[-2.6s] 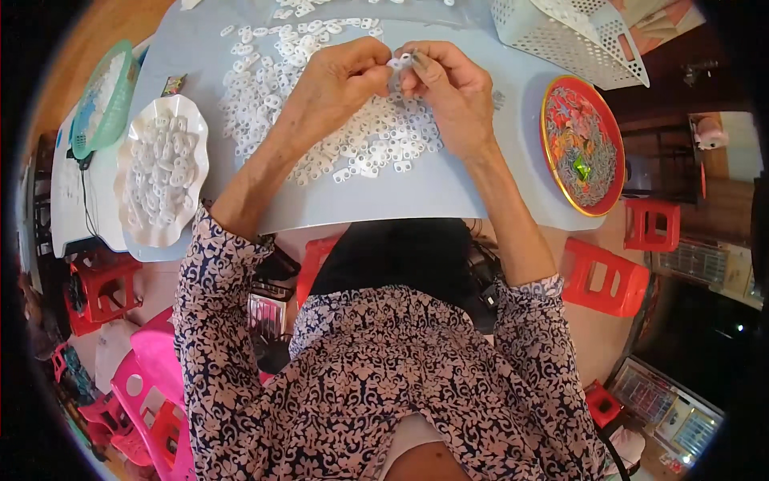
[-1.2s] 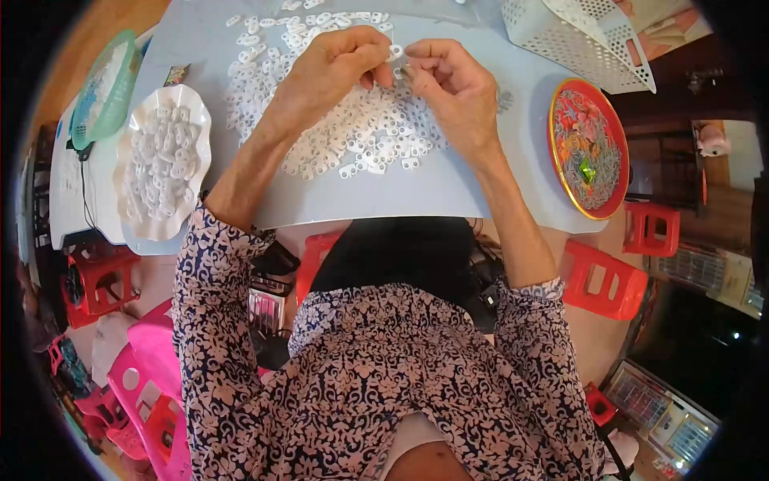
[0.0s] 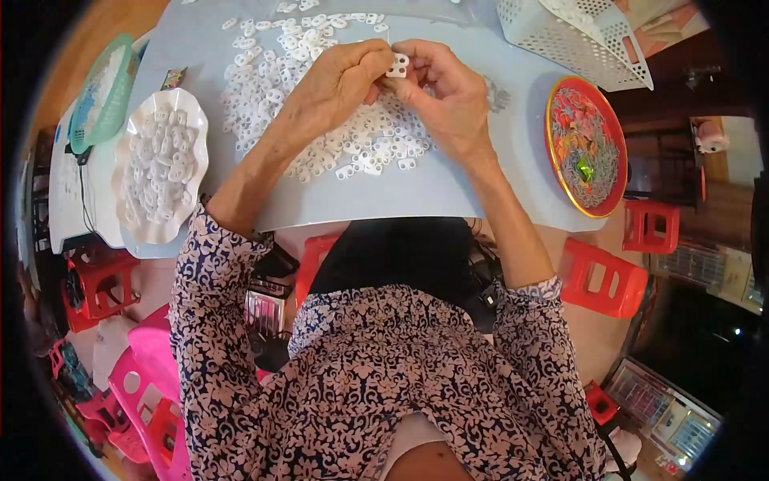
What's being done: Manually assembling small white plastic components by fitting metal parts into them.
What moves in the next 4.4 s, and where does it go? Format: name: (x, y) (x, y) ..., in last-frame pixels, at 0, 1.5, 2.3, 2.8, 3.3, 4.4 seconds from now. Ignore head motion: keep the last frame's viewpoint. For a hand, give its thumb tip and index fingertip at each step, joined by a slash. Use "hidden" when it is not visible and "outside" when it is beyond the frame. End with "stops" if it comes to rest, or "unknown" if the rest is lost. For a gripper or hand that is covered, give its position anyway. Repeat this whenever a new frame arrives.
left hand: (387, 51)/(387, 79) (390, 74)/(383, 88) outside/(325, 11) outside/(326, 14) (310, 2)/(336, 22) (363, 40)/(368, 53)
right hand: (391, 83)/(398, 53) (412, 69)/(404, 62) (452, 14)/(447, 4) (367, 48)/(367, 40) (387, 31)/(381, 26) (385, 35)/(381, 36)

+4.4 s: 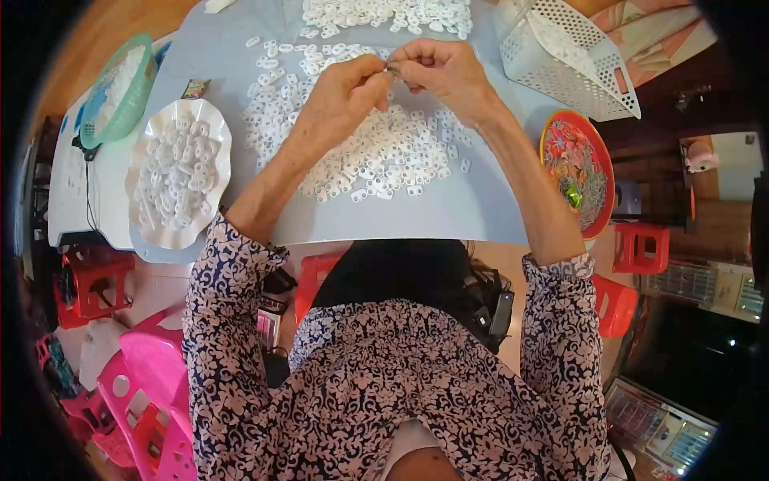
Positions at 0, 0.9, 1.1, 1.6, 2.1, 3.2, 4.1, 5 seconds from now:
small white plastic piece: (388, 67) (383, 79) (385, 80) (398, 82) (398, 89) (397, 85) (403, 85) (409, 87)
small metal spring: hidden hidden hidden (448, 82) (404, 81) (404, 82) (408, 81) hidden
left hand: (380, 73)/(382, 84) (383, 84)/(391, 91) (379, 85)/(388, 91) (388, 87)/(396, 97) (392, 92)/(398, 105) (393, 94)/(395, 108) (397, 97)/(399, 111) (402, 94)/(406, 106)
right hand: (398, 69)/(394, 69) (489, 97)/(490, 95) (490, 106)/(489, 103) (455, 89)/(450, 87) (415, 79)/(409, 72) (410, 84)/(411, 73) (412, 81)/(410, 92) (415, 82)/(412, 92)

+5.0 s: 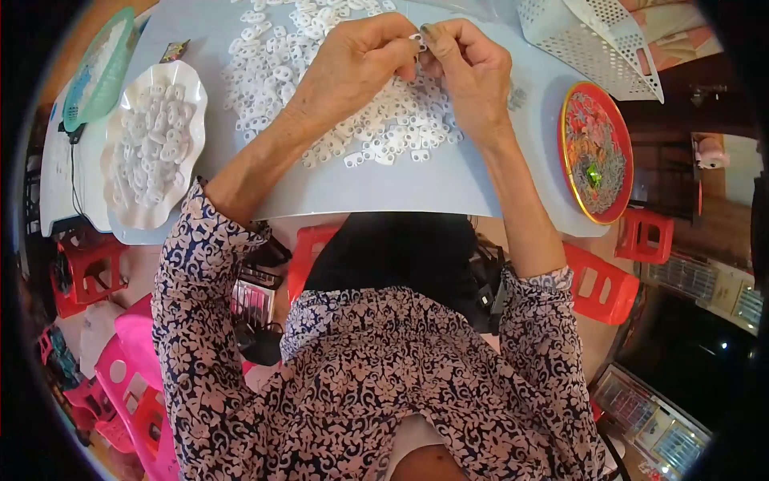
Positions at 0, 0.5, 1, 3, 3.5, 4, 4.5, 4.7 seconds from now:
small white plastic piece: (418, 41) (411, 35) (433, 29) (413, 34) (413, 46) (416, 51) (417, 33) (417, 33)
small white plastic piece: hidden hidden hidden (412, 27) (413, 36) (416, 46) (416, 26) (416, 27)
left hand: (410, 48)/(414, 62) (401, 39)/(413, 54) (381, 31)/(382, 28) (401, 30)/(398, 58) (397, 30)/(389, 53) (403, 38)/(387, 61) (404, 23)/(397, 47) (403, 24)/(399, 46)
right hand: (426, 34)/(421, 47) (420, 39)/(416, 39) (441, 33)/(434, 30) (417, 49)/(415, 22) (397, 62)/(406, 29) (401, 63)/(410, 42) (410, 44)/(412, 21) (414, 44)/(417, 18)

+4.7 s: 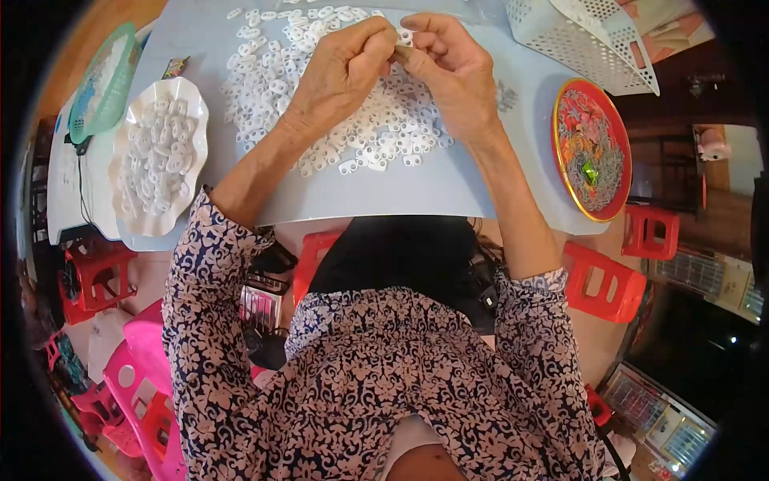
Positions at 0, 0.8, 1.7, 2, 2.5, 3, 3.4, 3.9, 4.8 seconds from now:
small white plastic piece: (404, 41) (401, 45) (401, 49) (399, 50) (400, 50) (399, 47) (397, 48) (402, 47) (402, 56)
right hand: (402, 51)/(404, 25) (400, 48)/(398, 62) (399, 58)/(403, 69) (398, 59)/(404, 71) (400, 59)/(406, 71) (403, 52)/(401, 64) (410, 49)/(407, 38) (406, 59)/(408, 36) (391, 68)/(400, 42)

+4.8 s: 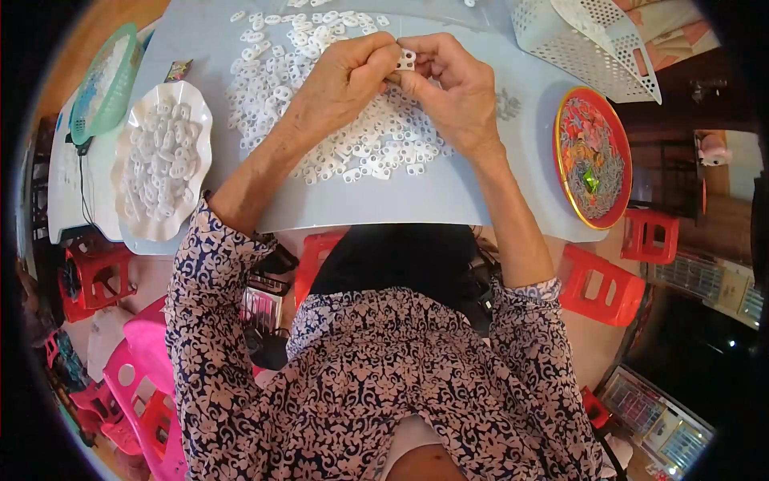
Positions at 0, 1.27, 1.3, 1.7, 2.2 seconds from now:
left hand: (393, 49)/(389, 72) (390, 49)/(385, 74) (390, 50)/(384, 74) (389, 64)/(390, 76) (347, 10)/(359, 28)
right hand: (394, 76)/(403, 50) (397, 74)/(398, 51) (398, 74)/(398, 50) (412, 60)/(405, 54) (598, 9)/(596, 1)

